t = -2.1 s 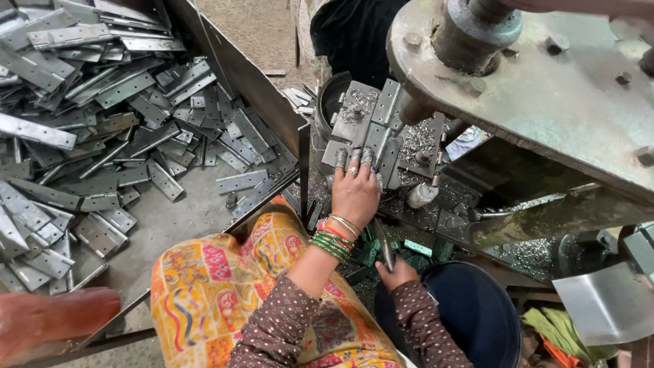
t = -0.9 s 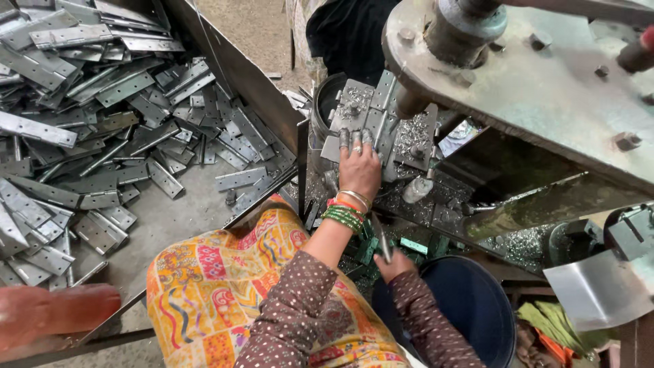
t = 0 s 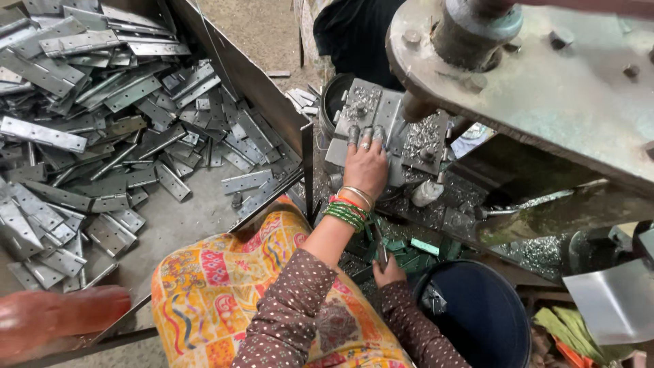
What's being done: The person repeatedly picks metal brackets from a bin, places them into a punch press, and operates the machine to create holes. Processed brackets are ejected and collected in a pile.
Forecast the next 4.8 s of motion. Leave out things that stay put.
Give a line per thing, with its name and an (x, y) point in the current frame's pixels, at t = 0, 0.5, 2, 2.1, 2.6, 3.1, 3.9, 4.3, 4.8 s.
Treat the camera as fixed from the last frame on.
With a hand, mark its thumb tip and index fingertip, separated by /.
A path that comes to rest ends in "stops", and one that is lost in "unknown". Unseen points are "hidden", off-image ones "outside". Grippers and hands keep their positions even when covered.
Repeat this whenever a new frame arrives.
metal press lever handle: (381, 252) (377, 255) (393, 253) (395, 252) (378, 252) (386, 257) (388, 259) (379, 254) (382, 259)
steel hinge bracket: (392, 118) (390, 115) (376, 151) (388, 160) (378, 145) (387, 156) (386, 157) (385, 140) (389, 130)
left hand: (379, 163)/(377, 157) (379, 147)/(378, 144) (380, 175)/(364, 158) (385, 183)/(374, 169) (368, 169)/(367, 156) (376, 192)/(372, 182) (376, 183)/(371, 176) (376, 173)/(373, 165) (382, 162)/(380, 156)
right hand: (371, 263)/(383, 258) (370, 262)/(386, 256) (382, 264)/(396, 267) (382, 264)/(396, 267) (372, 259)/(386, 258) (379, 268)/(392, 269) (378, 265)/(391, 266) (369, 260)/(382, 256) (375, 266)/(386, 264)

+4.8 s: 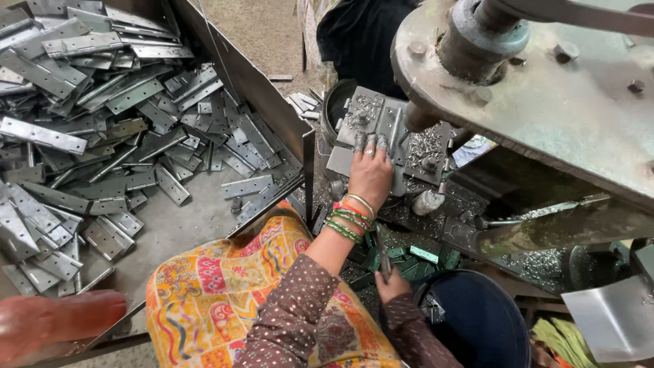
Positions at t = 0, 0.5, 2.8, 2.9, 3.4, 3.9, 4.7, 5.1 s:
metal press lever handle: (384, 261) (387, 261) hidden hidden (398, 242) (391, 249) (380, 257) (375, 257)
steel hinge bracket: (393, 131) (391, 125) hidden hidden (389, 110) stops
steel hinge bracket: hidden hidden (78, 201) (129, 196) (185, 207) (340, 157) (388, 154) (378, 140)
left hand: (385, 164)/(384, 157) (376, 162)/(376, 157) (100, 202)/(56, 208) (142, 203)/(105, 202) (185, 215)/(181, 208) (321, 167)/(314, 147) (380, 183)/(374, 174) (370, 173)/(369, 166)

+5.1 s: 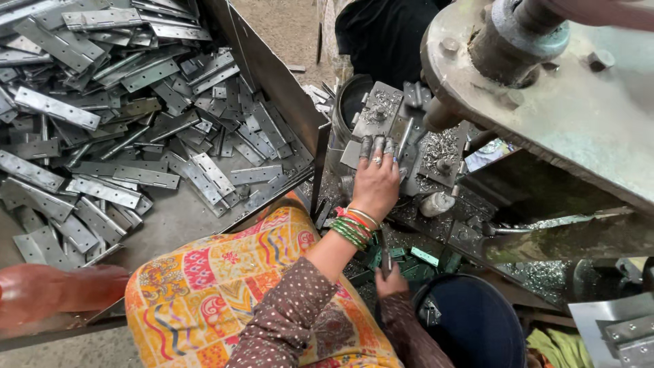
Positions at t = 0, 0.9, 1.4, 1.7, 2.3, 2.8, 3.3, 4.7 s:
metal press lever handle: (386, 260) (395, 265) (393, 262) (402, 258) (403, 256) (401, 259) (396, 267) (393, 266)
steel hinge bracket: (404, 142) (412, 136) (419, 119) (401, 166) (379, 161) (405, 161) (402, 160) (410, 123)
left hand: (393, 174)/(392, 167) (397, 168)/(396, 163) (401, 153)/(399, 153) (390, 205)/(389, 193) (420, 178)/(412, 170) (403, 188)/(393, 176) (389, 186)/(388, 176) (392, 162)/(390, 158)
right hand: (379, 267)/(392, 266) (385, 272)/(398, 272) (382, 269)/(393, 268) (390, 271)/(405, 274) (391, 269)/(405, 275) (388, 273)/(402, 276) (384, 273)/(398, 272) (381, 274)/(394, 277)

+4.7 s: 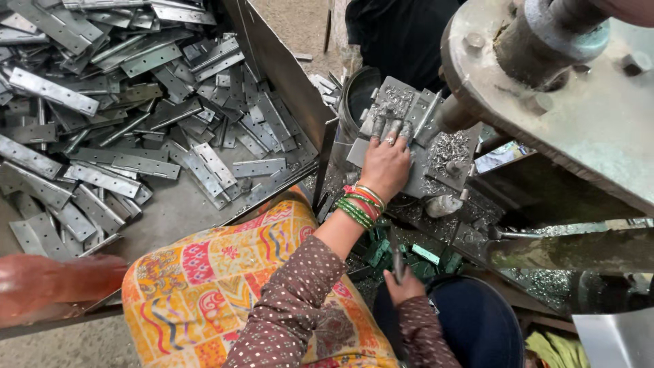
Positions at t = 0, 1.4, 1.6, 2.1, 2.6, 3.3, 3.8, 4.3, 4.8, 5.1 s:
metal press lever handle: (398, 262) (410, 250) (406, 250) (409, 255) (393, 257) (400, 268) (394, 258) (394, 253) (410, 255) (410, 255)
steel hinge bracket: (211, 169) (217, 191) (318, 180) (420, 154) (417, 155) (421, 152) (430, 128) (436, 109) (415, 187) (442, 190)
left hand: (405, 157)/(402, 152) (219, 184)/(225, 175) (313, 206)/(316, 200) (402, 187)/(400, 177) (401, 187)/(399, 180) (404, 182)/(403, 172) (408, 171)/(407, 166) (411, 149)/(409, 149) (403, 217)/(403, 207) (434, 206)/(431, 204)
right hand: (385, 269)/(398, 273) (395, 261)/(410, 265) (393, 266)/(410, 267) (394, 268)/(409, 273) (382, 263)/(394, 262) (389, 270)/(403, 268) (384, 265)/(395, 268) (381, 261)/(392, 260) (395, 266)/(410, 269) (396, 266)/(411, 270)

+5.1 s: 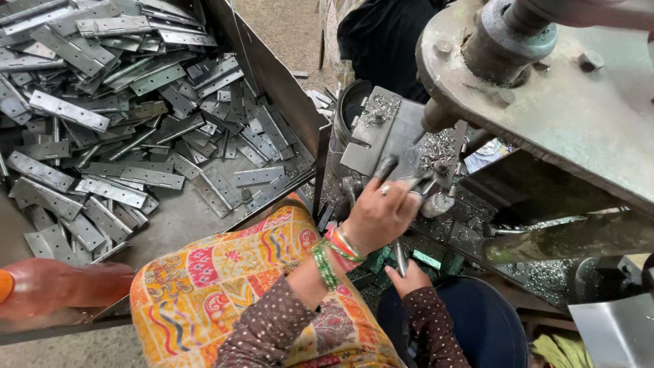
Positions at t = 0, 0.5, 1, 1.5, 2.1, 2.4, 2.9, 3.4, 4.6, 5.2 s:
metal press lever handle: (400, 257) (397, 260) (384, 257) (382, 265) (387, 267) (382, 256) (385, 260) (377, 265) (401, 251) (395, 259)
steel hinge bracket: (414, 184) (391, 165) (397, 154) (392, 149) (400, 135) (401, 128) (406, 132) (401, 127) (403, 112) (403, 112)
steel hinge bracket: (260, 176) (260, 176) (260, 176) (260, 176) (260, 176) (260, 176) (260, 176) (260, 176) (246, 159) (388, 179)
left hand: (411, 202)/(408, 200) (392, 187)/(380, 168) (383, 181)/(381, 171) (384, 174)/(382, 164) (390, 164)/(388, 161) (390, 167)/(388, 159) (388, 176)/(387, 170) (387, 164)/(386, 161) (233, 172)/(230, 159) (391, 200)/(379, 180)
right hand: (387, 269)/(401, 272) (385, 271)/(400, 276) (371, 264)/(384, 260) (376, 273)/(388, 271) (380, 272)/(392, 275) (376, 267)/(389, 267) (374, 269)/(383, 270) (371, 274)/(383, 273) (387, 263)/(400, 274) (382, 270)/(398, 274)

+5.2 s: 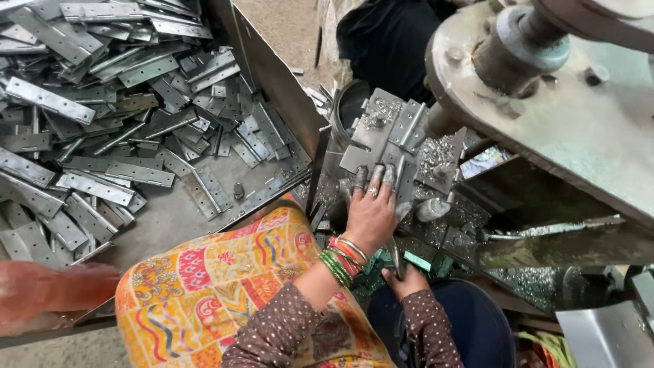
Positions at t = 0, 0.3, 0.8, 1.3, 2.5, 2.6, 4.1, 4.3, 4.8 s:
metal press lever handle: (396, 259) (386, 262) (396, 256) (390, 262) (381, 264) (395, 259) (378, 258) (379, 260) (384, 254)
steel hinge bracket: (398, 179) (410, 157) (414, 140) (413, 146) (418, 122) (418, 127) (408, 156) (408, 155) (413, 138)
left hand: (400, 201)/(389, 180) (396, 181)/(393, 166) (395, 174)/(393, 165) (395, 176)/(394, 165) (399, 150)/(397, 146) (397, 164)/(395, 161) (395, 177)/(392, 167) (397, 183)/(390, 173) (394, 172)/(392, 166)
right hand: (383, 269)/(398, 273) (375, 269)/(387, 275) (383, 272)/(396, 274) (380, 268)/(393, 266) (372, 267)/(387, 263) (381, 270)/(396, 270) (371, 265)/(382, 264) (372, 268)/(382, 267) (370, 262)/(381, 261)

